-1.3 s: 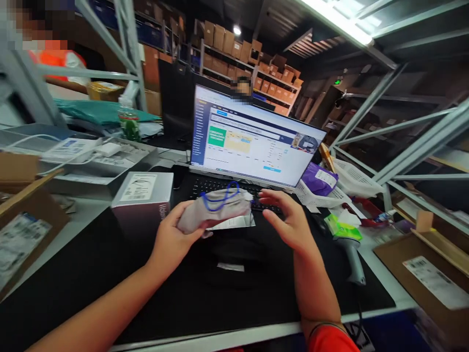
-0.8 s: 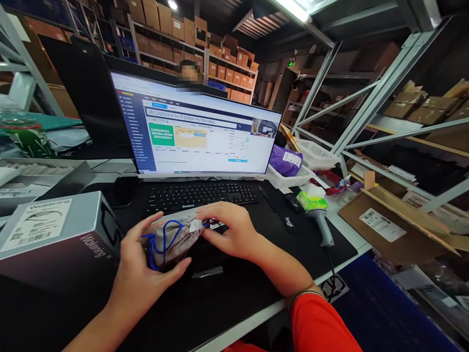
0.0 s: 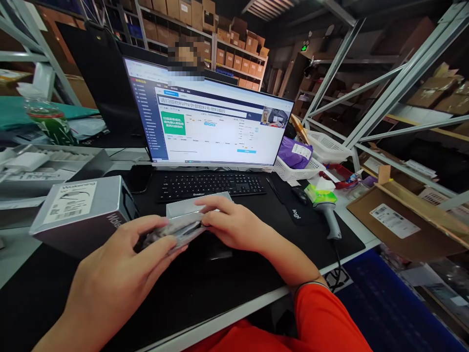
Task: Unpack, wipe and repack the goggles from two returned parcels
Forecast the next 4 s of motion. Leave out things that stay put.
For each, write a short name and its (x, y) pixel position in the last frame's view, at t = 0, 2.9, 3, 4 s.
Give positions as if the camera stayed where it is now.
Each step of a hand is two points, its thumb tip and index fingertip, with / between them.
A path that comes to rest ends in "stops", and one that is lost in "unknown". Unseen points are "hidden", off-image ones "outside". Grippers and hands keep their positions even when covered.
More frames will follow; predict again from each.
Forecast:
grey drawstring pouch with blue cord: (170, 237) (197, 214) (196, 215) (236, 192)
white protective sleeve: (183, 224) (298, 159) (302, 159) (269, 191)
left hand: (173, 246)/(174, 246) (179, 223)/(167, 214) (182, 225)/(168, 213) (259, 156)/(229, 158)
right hand: (204, 226)/(194, 230) (324, 157)/(320, 158) (330, 157)/(325, 157) (280, 186)/(283, 187)

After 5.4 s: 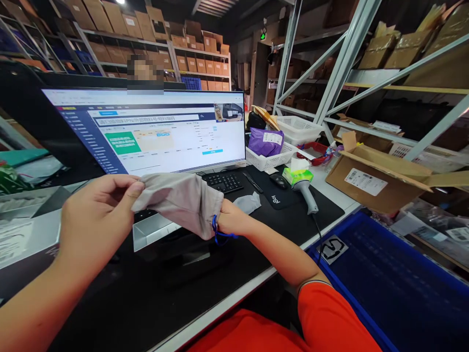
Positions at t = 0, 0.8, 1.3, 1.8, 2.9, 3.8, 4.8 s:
grey drawstring pouch with blue cord: (180, 201) (186, 214) (154, 246) (110, 291) stops
white protective sleeve: (248, 202) (248, 202) (248, 202) (248, 202) (225, 199) (120, 215) (136, 222)
small crumpled white tissue: hidden hidden (205, 195) (247, 177) hidden (255, 183) (255, 183)
left hand: (141, 188)/(140, 188) (157, 229)/(160, 233) unknown
right hand: (196, 212)/(187, 198) (203, 214)/(199, 208) (217, 191)/(212, 188) (252, 180)/(253, 170) (245, 186)/(239, 186) (175, 180)/(183, 174) (175, 220)/(172, 223)

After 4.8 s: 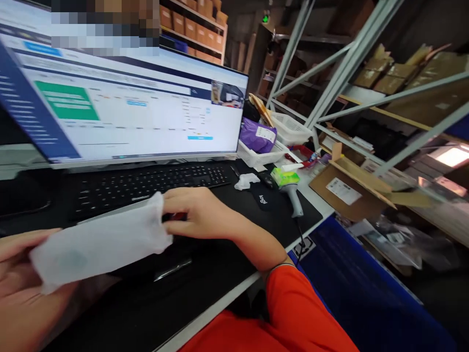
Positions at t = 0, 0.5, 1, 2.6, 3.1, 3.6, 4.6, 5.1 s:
white protective sleeve: (101, 243) (151, 210) (170, 221) (174, 223) stops
clear goggle lens with black nosepiece: hidden hidden (235, 150) (165, 161) (173, 192) (169, 201) (165, 195) (147, 184)
right hand: (157, 228)/(152, 232) (175, 192)/(180, 195) (257, 147)/(260, 148) (205, 170)/(203, 170) (199, 174)/(192, 176) (254, 154)/(257, 137) unknown

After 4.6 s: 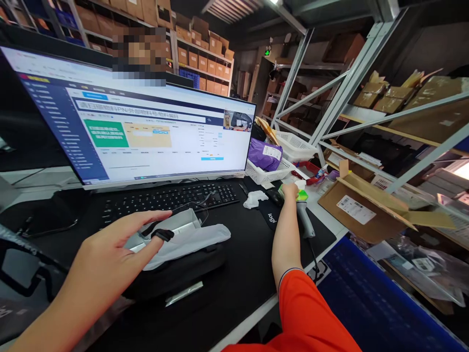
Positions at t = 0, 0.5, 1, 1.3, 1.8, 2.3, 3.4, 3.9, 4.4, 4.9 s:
clear goggle lens with black nosepiece: (180, 215) (165, 205) (143, 188) (162, 199) (163, 207) (169, 212) (170, 214) (162, 211) (169, 207) (184, 211)
large white wiping tissue: hidden (303, 159) (149, 227) (160, 238) (156, 244) (158, 253) (167, 244) (161, 242) (164, 244) (165, 263)
left hand: (157, 232)/(166, 215) (141, 227)/(149, 204) (136, 228)/(126, 202) (149, 239)/(141, 205) (142, 242)/(131, 201) (150, 250)/(137, 207) (148, 254)/(144, 212) (140, 249)/(130, 208) (142, 252)/(140, 220) (150, 258)/(142, 227)

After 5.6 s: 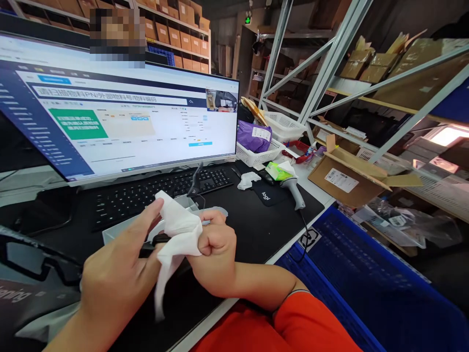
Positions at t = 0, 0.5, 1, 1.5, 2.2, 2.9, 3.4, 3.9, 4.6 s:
clear goggle lens with black nosepiece: (185, 203) (188, 202) (183, 215) (189, 208) (193, 197) (192, 197) (190, 197) (188, 198) (170, 226)
large white wiping tissue: (177, 240) (181, 241) (216, 232) (189, 238) (185, 222) (177, 240) (177, 238) (178, 237) (215, 206)
left hand: (163, 234)/(156, 199) (170, 234)/(168, 196) (160, 238)/(165, 199) (176, 238)/(172, 202) (170, 234)/(174, 208) (163, 236)/(165, 209) (171, 237)/(169, 201) (166, 234)/(169, 198) (141, 230)/(160, 199)
right hand: (176, 238)/(214, 255) (175, 244)/(214, 255) (216, 222)/(235, 238) (186, 240)/(222, 252) (195, 204)/(225, 218) (190, 228)/(219, 242) (186, 223)/(218, 237) (188, 223)/(219, 233) (216, 201)/(212, 198)

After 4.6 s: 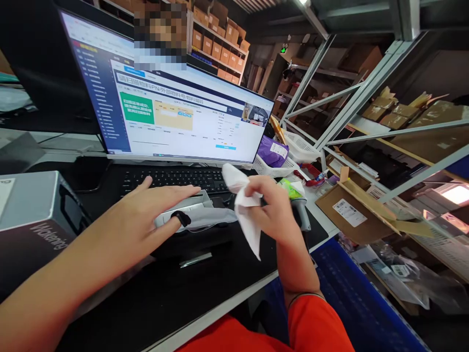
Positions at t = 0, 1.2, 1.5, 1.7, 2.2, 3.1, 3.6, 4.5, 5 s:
clear goggle lens with black nosepiece: (199, 214) (181, 216) (189, 220) (181, 220) (181, 220) (189, 191) (192, 178) (187, 177) (180, 165)
large white wiping tissue: (245, 205) (191, 234) (220, 234) (191, 237) (204, 231) (195, 229) (190, 210) (179, 214) (193, 211)
left hand: (176, 211)/(197, 188) (181, 211)/(185, 203) (177, 209)/(180, 200) (182, 214)/(184, 209) (170, 216)/(176, 206) (179, 210)/(198, 197) (180, 214)/(181, 184) (177, 218)/(173, 178) (184, 215)/(176, 175)
right hand: (247, 201)/(246, 198) (173, 226)/(212, 217) (199, 236)/(232, 208) (173, 224)/(210, 214) (182, 225)/(222, 207) (191, 212)/(224, 212) (185, 199)/(216, 211) (164, 241)/(203, 226) (172, 209)/(215, 213)

